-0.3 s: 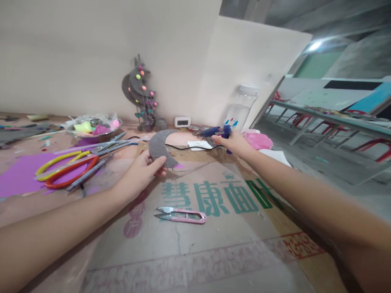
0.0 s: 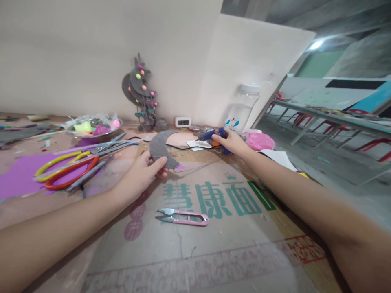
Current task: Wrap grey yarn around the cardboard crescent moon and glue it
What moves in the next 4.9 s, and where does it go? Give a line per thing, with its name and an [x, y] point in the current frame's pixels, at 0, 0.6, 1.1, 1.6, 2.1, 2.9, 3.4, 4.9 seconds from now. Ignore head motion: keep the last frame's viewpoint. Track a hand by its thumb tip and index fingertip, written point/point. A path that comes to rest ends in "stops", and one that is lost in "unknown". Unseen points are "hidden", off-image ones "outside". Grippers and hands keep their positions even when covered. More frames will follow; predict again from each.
grey yarn-wrapped cardboard crescent moon: [158, 146] [159, 154] stops
blue hot glue gun: [216, 136] [217, 138] [217, 138] [217, 138] [207, 122] [192, 124] [195, 133] [195, 133]
tangled grey yarn: [217, 137] [217, 137] [217, 137] [231, 144] [214, 139] [214, 139] [212, 138] [222, 138]
left hand: [172, 157]/[168, 159] [169, 158]/[164, 146] [170, 163]/[171, 159] stops
right hand: [213, 137]/[216, 135] [185, 182]/[186, 181] [186, 162]/[184, 164] [230, 139]/[232, 138] [209, 132]/[211, 130] [193, 132]/[194, 129] [215, 131]/[215, 132] [234, 131]/[228, 131]

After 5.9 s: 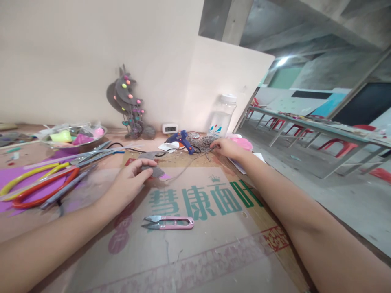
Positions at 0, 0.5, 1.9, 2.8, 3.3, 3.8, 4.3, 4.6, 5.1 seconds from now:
left hand: [158, 168]/[156, 165] [156, 169]/[156, 165] [153, 165]/[156, 161] [162, 180]/[159, 170] [163, 179]/[157, 169] [162, 175]/[160, 172] [155, 168]/[157, 168] stops
right hand: [215, 151]/[211, 150] [224, 120]/[222, 127] [166, 187]/[168, 189] [179, 168]/[180, 170] [179, 171]/[180, 173] [177, 170]/[179, 172] [178, 166]/[173, 164] [172, 175]/[176, 173] [166, 210]/[168, 194]

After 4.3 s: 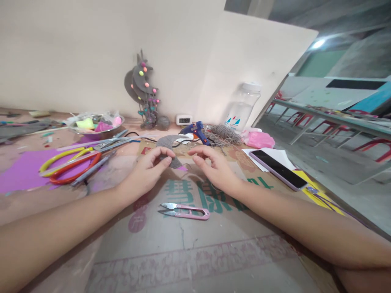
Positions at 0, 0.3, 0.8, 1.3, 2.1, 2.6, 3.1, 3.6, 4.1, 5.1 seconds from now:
grey yarn-wrapped cardboard crescent moon: [164, 147] [165, 146] [166, 146] [167, 148] [169, 159] [169, 160] [169, 160] [169, 159] stops
pink thread snips: [185, 211] [185, 211] [185, 211] [178, 199] [183, 179] [183, 179] [183, 180] [184, 179] [184, 178] [177, 210]
left hand: [172, 158]/[174, 158] [172, 159]/[174, 158] [172, 158]/[172, 154] [171, 159]/[173, 155] [175, 163]/[174, 161] stops
right hand: [195, 157]/[190, 154] [189, 165]/[193, 164] [183, 200]/[184, 184] [190, 191]/[179, 191] [193, 184]/[186, 173] [194, 181]/[186, 173] [196, 181]/[184, 175] [195, 190]/[182, 183] [194, 183]/[186, 172] [191, 209]/[178, 199]

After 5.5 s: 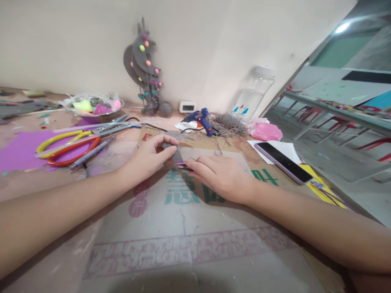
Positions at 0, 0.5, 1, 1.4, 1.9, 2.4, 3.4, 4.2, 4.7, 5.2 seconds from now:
grey yarn-wrapped cardboard crescent moon: [171, 143] [171, 143] [168, 141] [168, 139] [170, 139] [169, 132] [165, 132] [169, 130] [172, 130] [175, 138]
pink thread snips: [185, 167] [184, 176] [183, 187] [193, 189] stops
left hand: [177, 148]/[178, 145] [180, 150]/[178, 146] [176, 146]/[175, 143] [176, 145]/[175, 141] [176, 144]/[175, 140] [174, 143]/[174, 138] [173, 138]/[170, 134] [173, 140]/[173, 137] [177, 145]/[176, 140] [181, 147]/[178, 142]
right hand: [194, 175]/[188, 164] [194, 172]/[185, 164] [191, 190]/[185, 175] [194, 169]/[192, 168] [189, 168]/[192, 171] [181, 159]/[183, 165] [198, 173]/[198, 180] [194, 152]/[190, 143] [190, 157]/[187, 158] [194, 149]/[188, 149]

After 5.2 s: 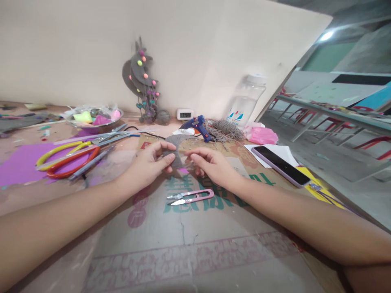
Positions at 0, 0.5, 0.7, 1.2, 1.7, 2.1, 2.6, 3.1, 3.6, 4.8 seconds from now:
grey yarn-wrapped cardboard crescent moon: [172, 146] [173, 145] [171, 136] [158, 150] [160, 144] [154, 138] [153, 138] [154, 139] [153, 138] [150, 138]
blue hot glue gun: [198, 125] [198, 125] [198, 125] [198, 125] [198, 125] [198, 125] [198, 124] [201, 116] [217, 147] [213, 164]
left hand: [178, 155]/[176, 150] [180, 157]/[176, 141] [180, 158]/[178, 137] [176, 153]/[178, 159] [176, 150]/[166, 169] [173, 147]/[166, 166] [170, 146]/[165, 164] [170, 147]/[164, 164] [169, 147]/[164, 165] [167, 148]/[163, 166]
right hand: [191, 156]/[186, 156] [190, 157]/[180, 154] [189, 161]/[175, 152] [189, 162]/[174, 152] [184, 161]/[185, 168] [186, 174]/[183, 172] [199, 130]/[200, 128] [199, 124]/[197, 125] [205, 154]/[206, 156] [202, 172]/[202, 171]

